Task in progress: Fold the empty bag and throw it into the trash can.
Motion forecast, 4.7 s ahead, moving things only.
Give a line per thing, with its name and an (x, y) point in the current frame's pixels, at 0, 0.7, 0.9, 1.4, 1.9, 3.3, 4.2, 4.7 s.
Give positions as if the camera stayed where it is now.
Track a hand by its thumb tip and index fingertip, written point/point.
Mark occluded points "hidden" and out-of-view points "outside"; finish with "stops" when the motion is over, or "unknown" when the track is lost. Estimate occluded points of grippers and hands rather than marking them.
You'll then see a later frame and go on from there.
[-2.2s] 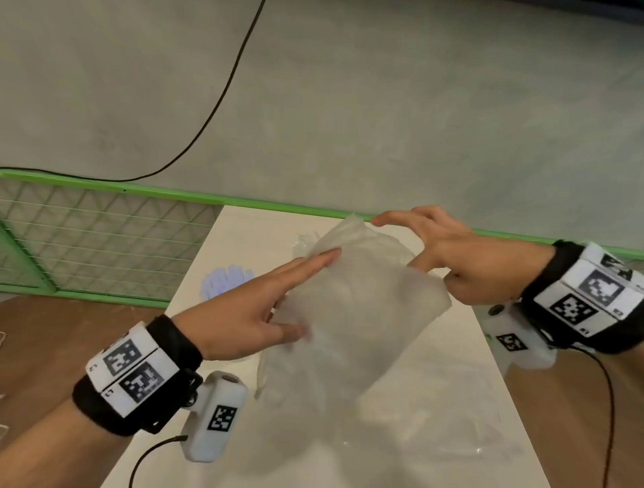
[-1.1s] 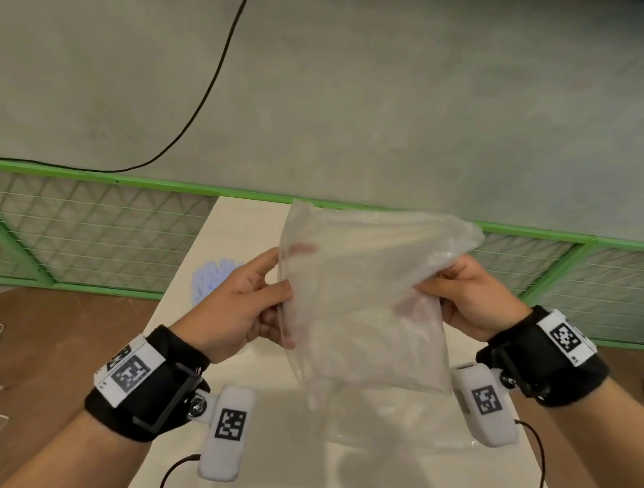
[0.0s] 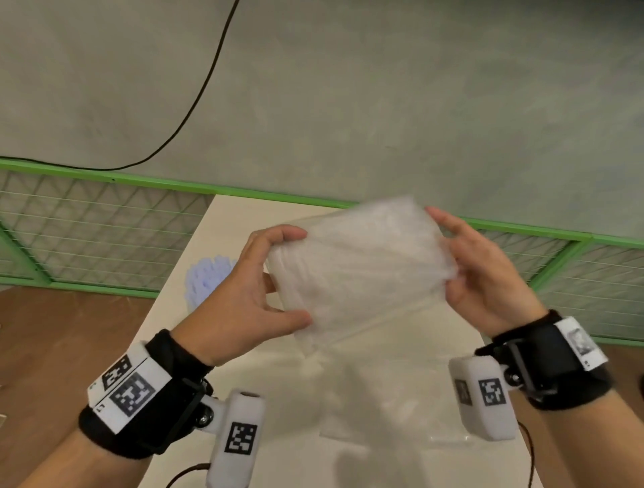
clear plastic bag: (360, 270) (352, 299) (359, 298) (357, 301) (358, 311) (299, 334) (269, 301) (278, 341)
clear plastic bag: (392, 402) (392, 402) (392, 402) (392, 402) (392, 402) (330, 432) (301, 374) (343, 338)
left hand: (318, 323)/(311, 237) (317, 292)/(326, 284) (308, 283)/(318, 271) (347, 319)/(332, 268) (344, 325)/(362, 291) (296, 360)/(305, 325) (249, 274)/(272, 279) (273, 332)/(285, 325)
right hand: (449, 247)/(423, 212) (387, 290)/(375, 286) (392, 286)/(387, 270) (396, 287)/(396, 291) (370, 282)/(370, 286) (396, 357)/(387, 338) (360, 361)/(360, 356) (401, 306)/(379, 283)

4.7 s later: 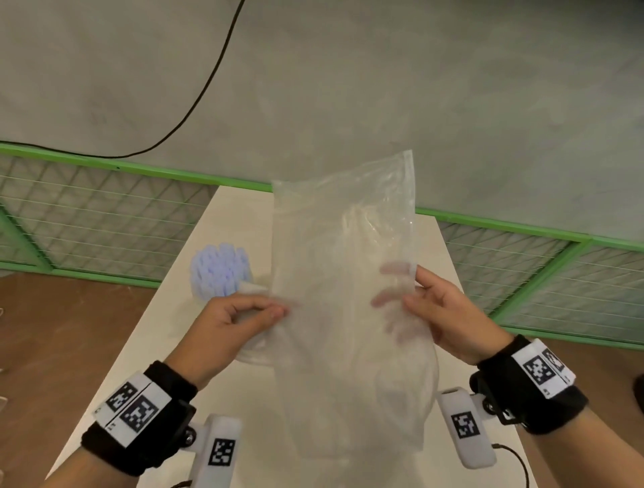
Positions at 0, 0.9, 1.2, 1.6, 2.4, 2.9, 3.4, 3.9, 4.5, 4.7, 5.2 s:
clear plastic bag: (282, 324) (297, 310) (300, 297) (300, 262) (311, 325) (313, 303) hidden hidden hidden hidden hidden
clear plastic bag: (350, 312) (360, 331) (354, 315) (388, 342) (378, 293) (368, 274) (341, 258) (354, 295) (362, 300) (362, 296) (362, 303)
left hand: (278, 315)/(289, 309) (288, 291)/(306, 280) (300, 279)/(309, 264) (296, 304)/(301, 279) (314, 323)/(329, 308) (336, 331)/(337, 294) (347, 333)/(362, 298) (330, 321)/(358, 293) (349, 299)/(357, 301) (341, 292)/(359, 291) (356, 309)/(357, 312)
right hand: (403, 292)/(382, 271) (433, 288)/(402, 283) (423, 281)/(408, 265) (455, 252)/(422, 272) (434, 282)/(431, 227) (394, 303)/(413, 222) (350, 326)/(332, 249) (393, 276)/(397, 234) (383, 245)/(402, 207) (368, 306)/(352, 258) (364, 273)/(353, 275)

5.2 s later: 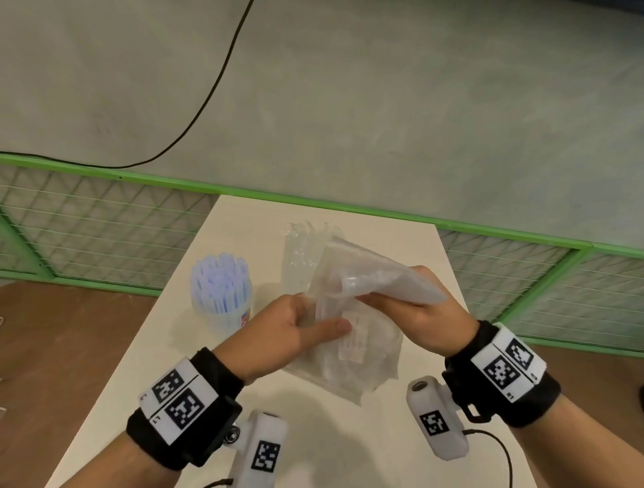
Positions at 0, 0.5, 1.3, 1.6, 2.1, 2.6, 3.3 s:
clear plastic bag: (357, 317) (345, 340) (326, 295) (332, 304) (344, 343) (349, 298) (369, 300)
left hand: (353, 321)/(355, 323) (326, 276)/(352, 298) (354, 313)/(339, 280) (350, 317)/(340, 276) (354, 331)/(348, 272) (351, 313)/(359, 283) (382, 326)/(370, 249)
right hand: (361, 285)/(351, 287) (356, 309)/(330, 291) (341, 272)/(348, 277) (351, 257)/(345, 259) (321, 279)/(329, 255) (370, 268)/(324, 275) (387, 298)/(367, 277)

